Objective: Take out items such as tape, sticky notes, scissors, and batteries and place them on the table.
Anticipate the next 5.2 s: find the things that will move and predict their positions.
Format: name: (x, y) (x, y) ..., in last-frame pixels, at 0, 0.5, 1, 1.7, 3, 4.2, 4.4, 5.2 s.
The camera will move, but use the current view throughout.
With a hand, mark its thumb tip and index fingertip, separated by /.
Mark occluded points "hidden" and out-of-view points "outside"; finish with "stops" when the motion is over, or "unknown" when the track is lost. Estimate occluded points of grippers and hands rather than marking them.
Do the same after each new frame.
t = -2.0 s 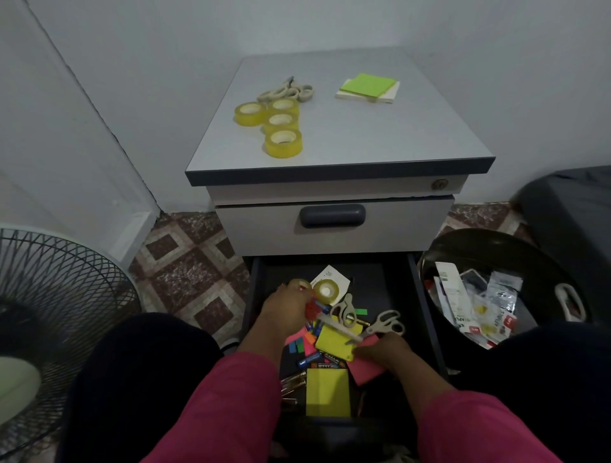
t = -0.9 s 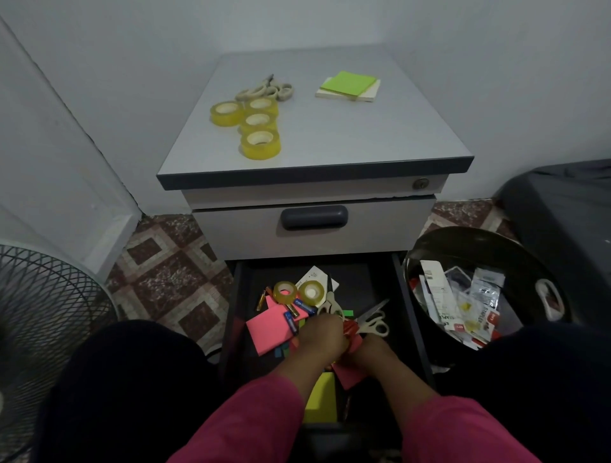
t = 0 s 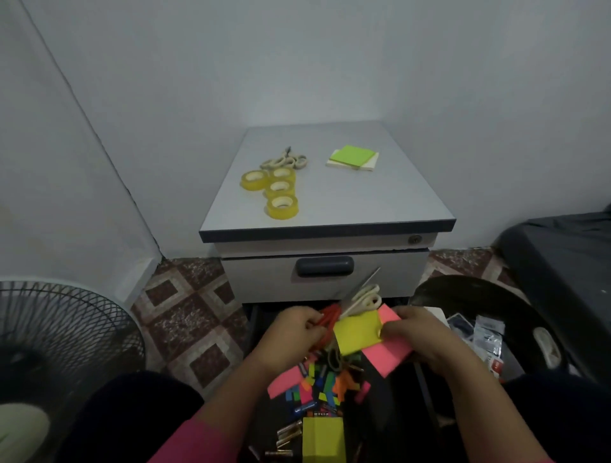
red-handled scissors: (336, 308) (281, 150) (296, 138) (265, 139) (285, 157) stops
cream-handled scissors: (361, 301) (301, 138) (305, 144) (315, 155) stops
yellow sticky note pad: (358, 332) (360, 142) (352, 153) stops
pink sticky note pad: (388, 347) (370, 167) (357, 171) (356, 173) (362, 168) stops
pink sticky note pad: (284, 383) (284, 383) (284, 383) (284, 383) (284, 383) (284, 383) (284, 383) (298, 386)
left hand: (323, 331)/(324, 338) (274, 173)/(279, 176) (288, 151)/(284, 153) (262, 145)/(254, 145) (309, 150)/(307, 165) (282, 343)/(282, 341) (284, 351)/(285, 346) (284, 355)/(284, 347)
right hand: (382, 335)/(377, 327) (370, 153)/(371, 148) (364, 152)/(377, 148) (369, 150)/(383, 140) (389, 155)/(391, 142) (354, 355)/(351, 361) (353, 354)/(348, 355) (334, 419)/(331, 407)

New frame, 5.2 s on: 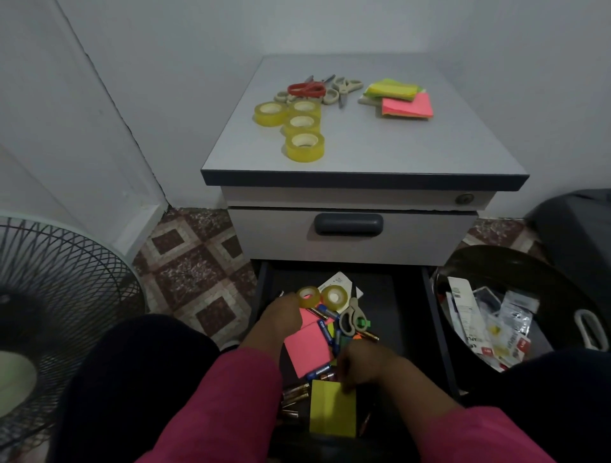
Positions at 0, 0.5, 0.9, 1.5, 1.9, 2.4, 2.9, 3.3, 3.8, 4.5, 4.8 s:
yellow sticky note pad: (333, 409) (336, 408) (326, 367) (322, 368) (342, 339) (355, 351) (355, 350) (361, 312) (404, 209) (418, 57) (391, 85)
pink sticky note pad: (307, 349) (317, 358) (310, 356) (305, 366) (323, 326) (337, 343) (338, 341) (343, 304) (370, 226) (395, 82) (384, 93)
yellowish tape roll: (334, 297) (334, 297) (334, 297) (330, 302) (325, 307) (333, 305) (332, 307) (336, 276) (307, 131) (310, 100) (312, 101)
left hand: (293, 317)/(293, 308) (298, 335)/(300, 331) (295, 304)/(299, 296) (314, 318)/(325, 299) (325, 304)/(320, 300) (315, 319)/(324, 301) (316, 320)/(323, 308) (325, 292)/(333, 269) (293, 165)/(298, 138) (302, 103)/(309, 86) (312, 109)/(320, 97)
right hand: (343, 386)/(340, 373) (348, 395)/(345, 381) (333, 357)/(342, 353) (317, 361)/(332, 358) (347, 329)/(348, 332) (361, 337)/(366, 336) (370, 339)/(371, 341) (374, 305)/(369, 304) (425, 201)/(415, 188) (437, 53)/(428, 48) (420, 59)/(432, 62)

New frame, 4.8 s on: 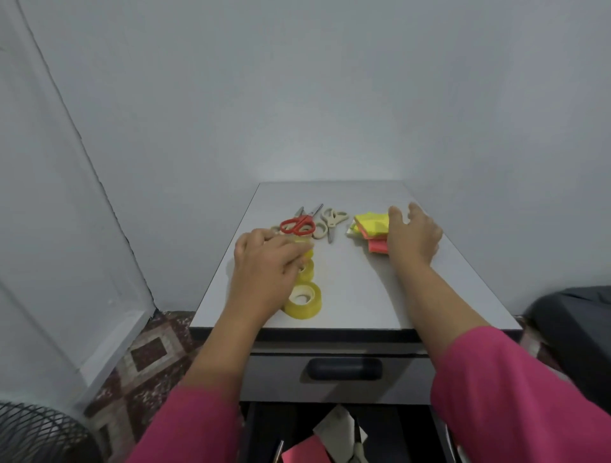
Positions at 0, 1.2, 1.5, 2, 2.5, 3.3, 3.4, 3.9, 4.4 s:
pink sticky note pad: (368, 234) hidden hidden hidden hidden (388, 229) stops
yellowish tape roll: (303, 248) (298, 268) (300, 256) hidden hidden (281, 252) stops
left hand: (302, 258)/(310, 246) (311, 269)/(322, 251) (307, 271)/(320, 264) (323, 244)/(320, 234) (310, 255)/(307, 254) (318, 314)/(321, 293) (314, 347)/(319, 336) outside outside/(309, 420)
right hand: (398, 208)/(409, 206) (354, 230)/(369, 216) (353, 230)/(370, 217) (354, 230)/(370, 217) (360, 230)/(370, 217) (383, 295)/(372, 285) (378, 353)/(368, 342) outside outside

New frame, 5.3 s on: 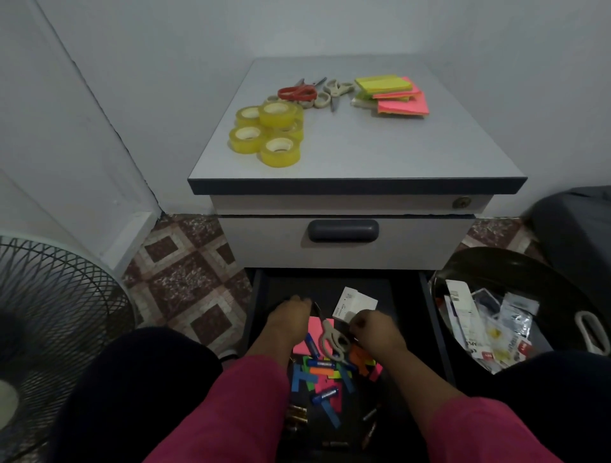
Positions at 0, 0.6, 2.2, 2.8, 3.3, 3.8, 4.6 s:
cream-handled scissors: (332, 341) (332, 341) (327, 333) (332, 162) (308, 91) (332, 102) (333, 97)
pink sticky note pad: (313, 336) (314, 341) (360, 290) (403, 84) (388, 79) stops
white note pad: (355, 305) (355, 305) (354, 318) (377, 126) (371, 99) stops
left hand: (299, 324)/(305, 307) (300, 331)/(311, 309) (322, 300)/(326, 306) (326, 152)/(330, 120) (298, 76)/(315, 65) (334, 82)/(331, 76) (320, 83)/(315, 77)
right hand: (355, 324)/(352, 329) (341, 329)/(342, 329) (377, 295)/(374, 294) (424, 89)/(414, 104) (408, 73)/(425, 65) (409, 71)/(417, 65) (411, 72)/(414, 65)

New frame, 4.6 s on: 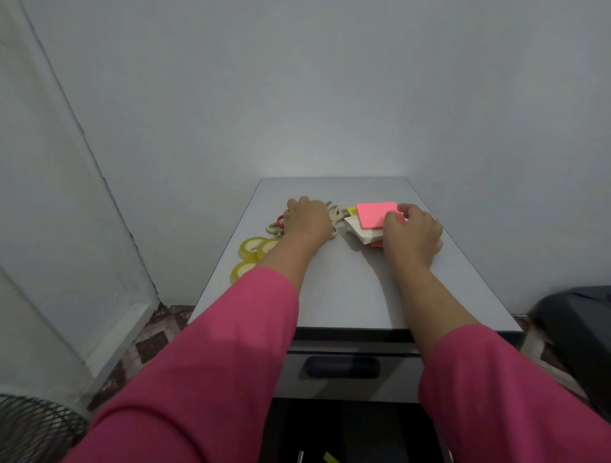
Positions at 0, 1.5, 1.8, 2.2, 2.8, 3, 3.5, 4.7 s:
left hand: (318, 218)/(314, 211) outside outside outside outside outside outside outside
right hand: (399, 214)/(402, 205) outside outside outside outside outside outside outside

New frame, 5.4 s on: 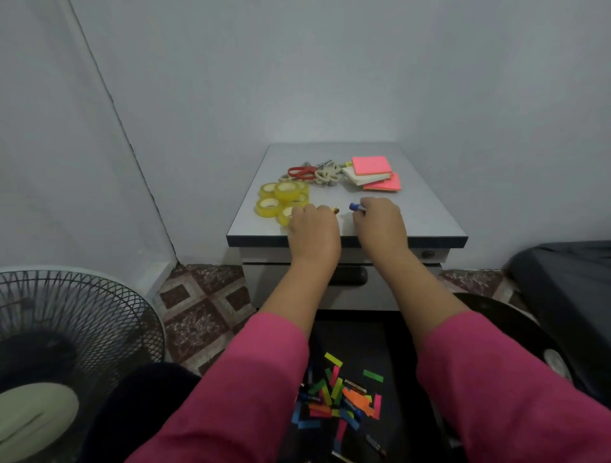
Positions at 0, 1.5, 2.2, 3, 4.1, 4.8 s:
bunch of gold batteries: (334, 211) (333, 213) (313, 199) hidden (313, 190) (314, 189)
bunch of blue batteries: (356, 207) (348, 212) (336, 200) (325, 189) (322, 192) (320, 191)
left hand: (318, 218)/(320, 215) (308, 199)/(315, 197) (297, 196)/(297, 187) (318, 187)/(324, 186) (305, 193)/(307, 196) (314, 193)/(319, 195)
right hand: (367, 208)/(362, 215) (349, 220)/(346, 198) (316, 199)/(308, 195) (328, 202)/(319, 191) (324, 198)/(320, 189) (324, 198)/(319, 187)

